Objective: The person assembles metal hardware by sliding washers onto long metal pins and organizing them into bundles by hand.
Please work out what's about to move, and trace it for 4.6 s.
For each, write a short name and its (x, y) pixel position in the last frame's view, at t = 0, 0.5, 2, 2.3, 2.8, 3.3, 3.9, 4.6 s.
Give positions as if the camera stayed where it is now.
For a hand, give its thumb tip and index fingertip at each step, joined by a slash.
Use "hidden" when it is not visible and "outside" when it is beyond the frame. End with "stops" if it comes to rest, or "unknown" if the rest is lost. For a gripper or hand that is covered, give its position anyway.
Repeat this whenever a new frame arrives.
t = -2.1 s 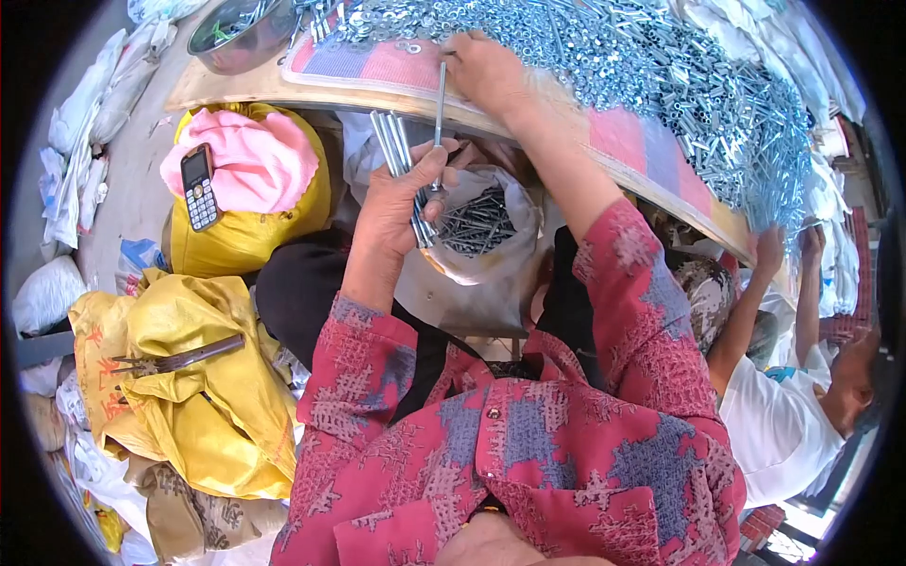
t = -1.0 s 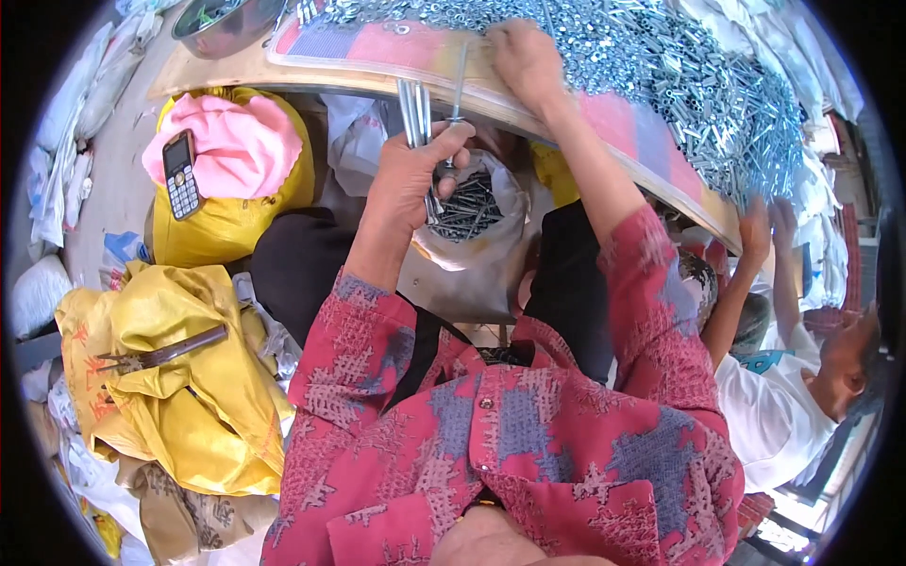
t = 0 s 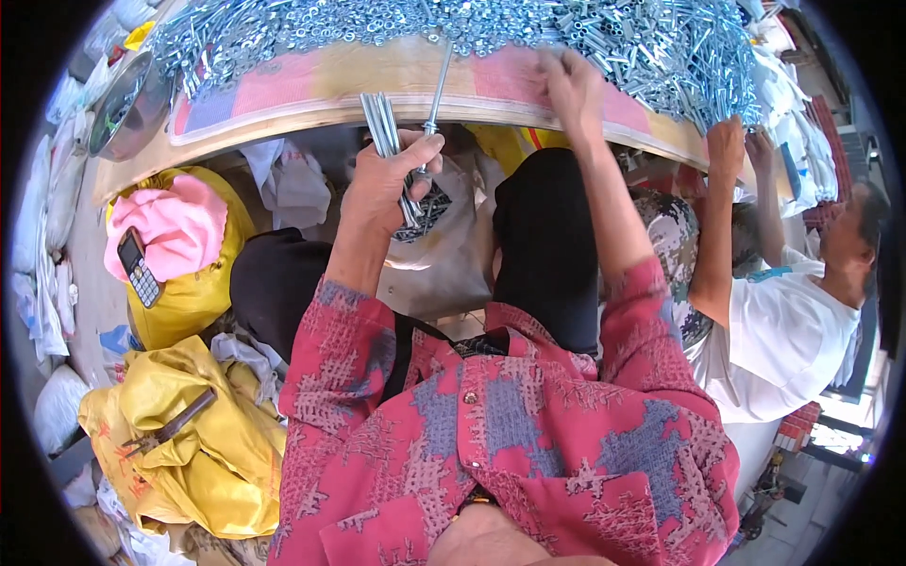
bundle of long metal bolts: (389, 153) (396, 158) (311, 140) (325, 170) (353, 199) (424, 183) (436, 179) (406, 179)
long metal bolt: (436, 102) (453, 107) (354, 99) (367, 116) hidden hidden hidden hidden
long metal bolt: hidden hidden hidden hidden hidden (459, 137) (489, 139) (460, 138)
left hand: (435, 141)/(428, 145) (443, 153)/(436, 150) (345, 137)/(360, 135) (371, 166)/(373, 161) (389, 194)/(399, 196) (451, 172)/(469, 180) (469, 174)/(471, 191) (440, 178)/(444, 196)
right hand: (529, 59)/(530, 61) (505, 46)/(509, 54) (339, 204)/(322, 176) (366, 127)/(359, 136) (383, 162)/(383, 176) (458, 127)/(453, 134) (588, 63)/(597, 63) (506, 68)/(493, 79)

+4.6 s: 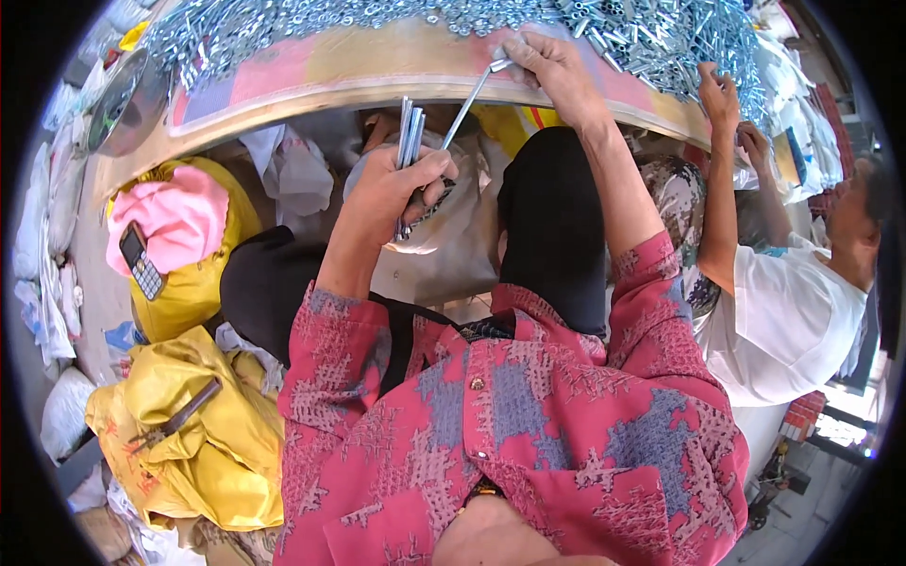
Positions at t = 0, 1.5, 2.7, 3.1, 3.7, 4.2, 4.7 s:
bundle of long metal bolts: (408, 158) (344, 170) (376, 160) (387, 142) (398, 148) (354, 140) (317, 119)
long metal bolt: (462, 116) (377, 106) (415, 102) (433, 84) (452, 97) (385, 80) (357, 69)
left hand: (443, 157)/(447, 175) (377, 147)/(390, 141) (417, 141)/(418, 143) (435, 127)/(426, 130) (446, 142)/(436, 144) (400, 119)/(394, 118) (374, 125)/(379, 114)
right hand: (507, 45)/(494, 57) (387, 43)/(381, 48) (429, 40)/(425, 49) (514, 30)/(524, 31) (472, 39)/(479, 55) (455, 45)/(457, 48) (348, 163)/(333, 141)

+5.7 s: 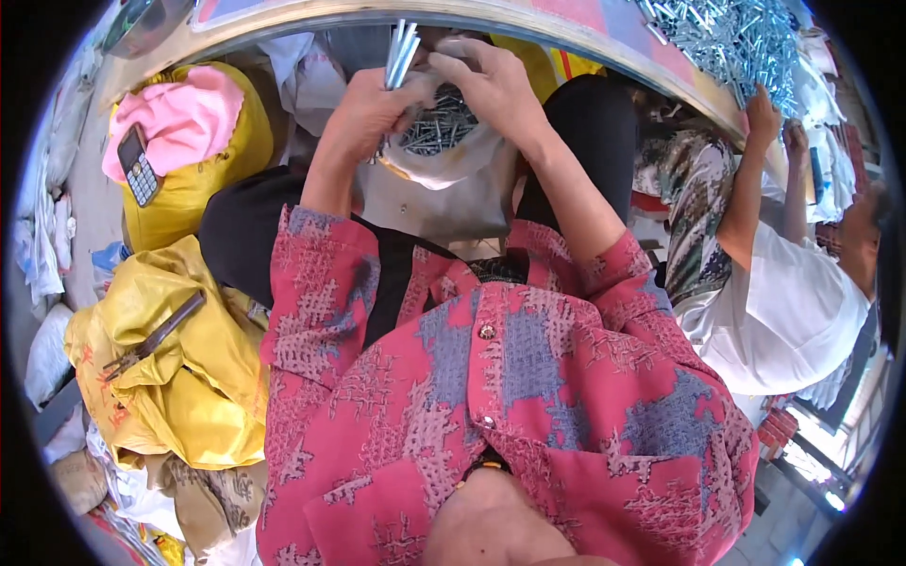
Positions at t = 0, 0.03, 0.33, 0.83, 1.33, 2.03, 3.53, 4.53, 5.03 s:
bundle of long metal bolts: (395, 76) (406, 73) (452, 81) (477, 78) (460, 74) (359, 85) (310, 74) (395, 62) (418, 44)
long metal bolt: hidden hidden hidden (540, 46) (520, 38) (401, 19) (334, 10) (446, 14) outside
short metal sleeve: hidden hidden hidden hidden (576, 2) (392, 70) hidden hidden hidden
left hand: (428, 82)/(419, 98) (440, 85)/(432, 99) (493, 83)/(501, 91) (518, 81)/(519, 98) (504, 73)/(506, 90) (375, 44)/(393, 45) (338, 34)/(357, 39) (441, 42)/(448, 48) (470, 29)/(463, 38)
right hand: (445, 59)/(452, 58) (442, 59)/(444, 66) (485, 47)/(480, 65) (648, 30)/(654, 35) outside (386, 42)/(389, 56) outside outside (521, 11)/(513, 12)

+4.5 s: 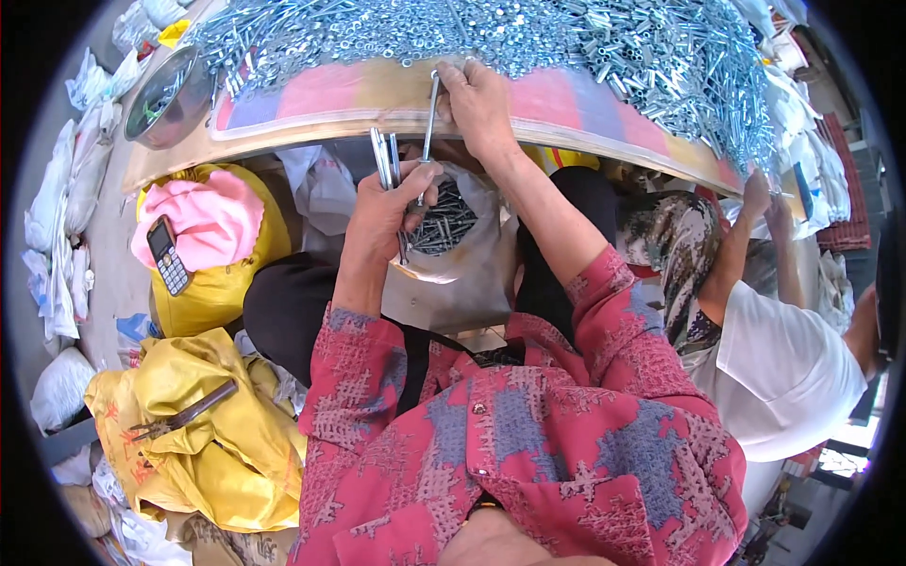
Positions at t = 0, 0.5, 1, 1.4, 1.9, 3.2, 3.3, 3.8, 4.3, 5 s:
bundle of long metal bolts: (389, 187) (408, 166) (438, 170) (419, 178) (375, 178) (362, 196) (359, 199) (384, 208) (440, 213) (434, 200)
long metal bolt: (429, 134) (448, 113) (488, 125) (475, 137) (408, 113) (397, 139) (402, 160) hidden hidden hidden
left hand: (426, 167)/(434, 168) (451, 149)/(447, 156) (481, 163)/(474, 165) (466, 178)/(459, 177) (423, 155)/(418, 155) (403, 174)/(404, 171) (408, 180)/(411, 178) (413, 213)/(420, 220) (467, 205)/(475, 217) (470, 196)/(475, 207)
right hand: (441, 64)/(439, 84) (494, 123)/(488, 122) (560, 66)/(571, 67) (497, 89)/(494, 95) (461, 102)/(466, 105) (412, 168)/(404, 158) (402, 152)/(391, 163) (416, 192)/(418, 193) (509, 133)/(502, 146) (556, 81)/(546, 86)

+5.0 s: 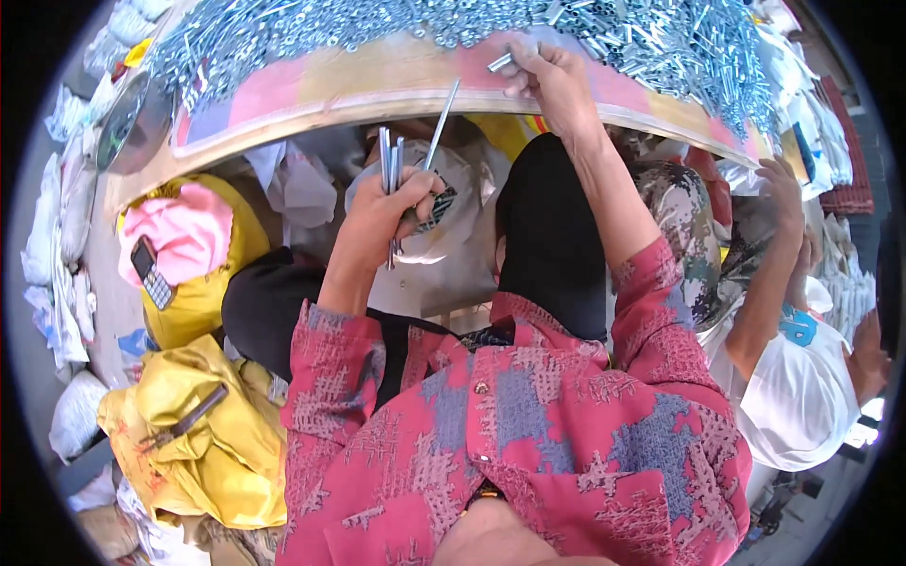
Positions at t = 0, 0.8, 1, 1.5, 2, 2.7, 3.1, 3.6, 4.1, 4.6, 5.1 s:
bundle of long metal bolts: (392, 187) (310, 207) (309, 214) (255, 228) (321, 193) (337, 177) (343, 190) (323, 176) (368, 181) (382, 170) (380, 172)
long metal bolt: (439, 133) (333, 134) (323, 154) (230, 162) (332, 134) (359, 121) (373, 125) (336, 115) (405, 115) (421, 100) (429, 111)
short metal sleeve: (500, 62) (333, 155) (327, 203) hidden hidden hidden hidden hidden hidden hidden hidden
left hand: (429, 179)/(438, 189) (337, 180)/(354, 185) (315, 173)/(336, 170) (245, 186)/(266, 160) (341, 159)/(359, 155) (372, 155)/(384, 151) (371, 162)/(388, 157) (353, 147)/(366, 144) (404, 160)/(417, 163) (424, 144)/(420, 147) (426, 157)/(420, 160)
right hand: (517, 45)/(508, 51) (325, 129)/(329, 136) (317, 169)/(321, 172) (226, 105)/(223, 98) (414, 53)/(408, 40) (369, 53)/(370, 70) (375, 76)/(370, 77) (351, 42)/(354, 33) (412, 56)/(409, 73) (470, 42)/(494, 41) (451, 56)/(460, 61)

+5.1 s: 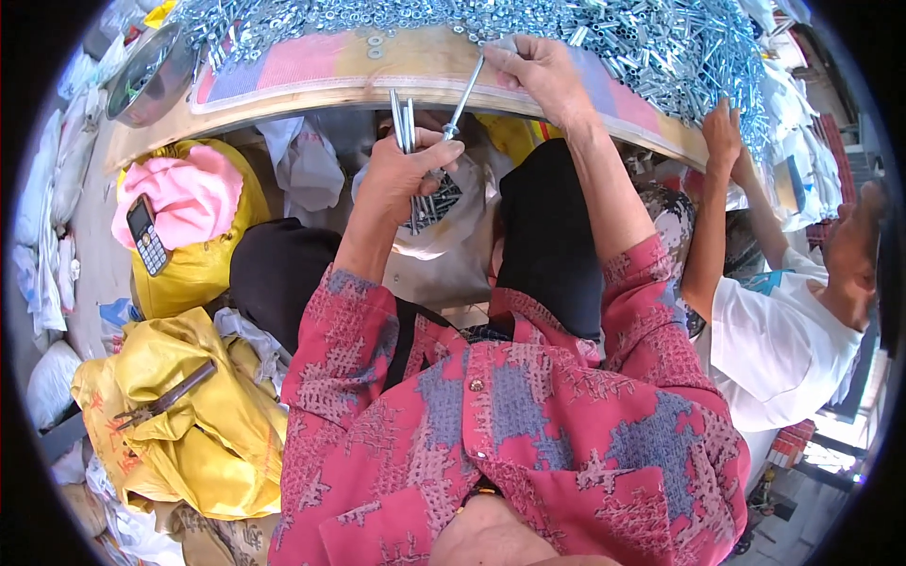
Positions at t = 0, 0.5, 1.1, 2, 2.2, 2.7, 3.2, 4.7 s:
bundle of long metal bolts: (408, 153) (380, 146) (420, 134) (326, 173) (342, 172) (396, 165) (426, 178) (355, 176)
long metal bolt: (463, 102) (425, 85) (477, 101) (349, 104) (388, 99) hidden hidden hidden
long metal bolt: hidden hidden hidden hidden hidden hidden (471, 136) (393, 109)
left hand: (457, 144)/(447, 147) (433, 131)/(427, 132) (435, 135)/(428, 135) (353, 142)/(357, 139) (382, 163)/(383, 165) (421, 181)/(422, 197) (456, 163)/(462, 180) (398, 147)/(405, 151)
right hand: (491, 54)/(496, 60) (468, 60)/(443, 62) (554, 32)/(442, 14) (433, 58)/(391, 56) (376, 129)/(369, 132) (423, 134)/(419, 149) (561, 52)/(559, 62) (394, 126)/(392, 139)

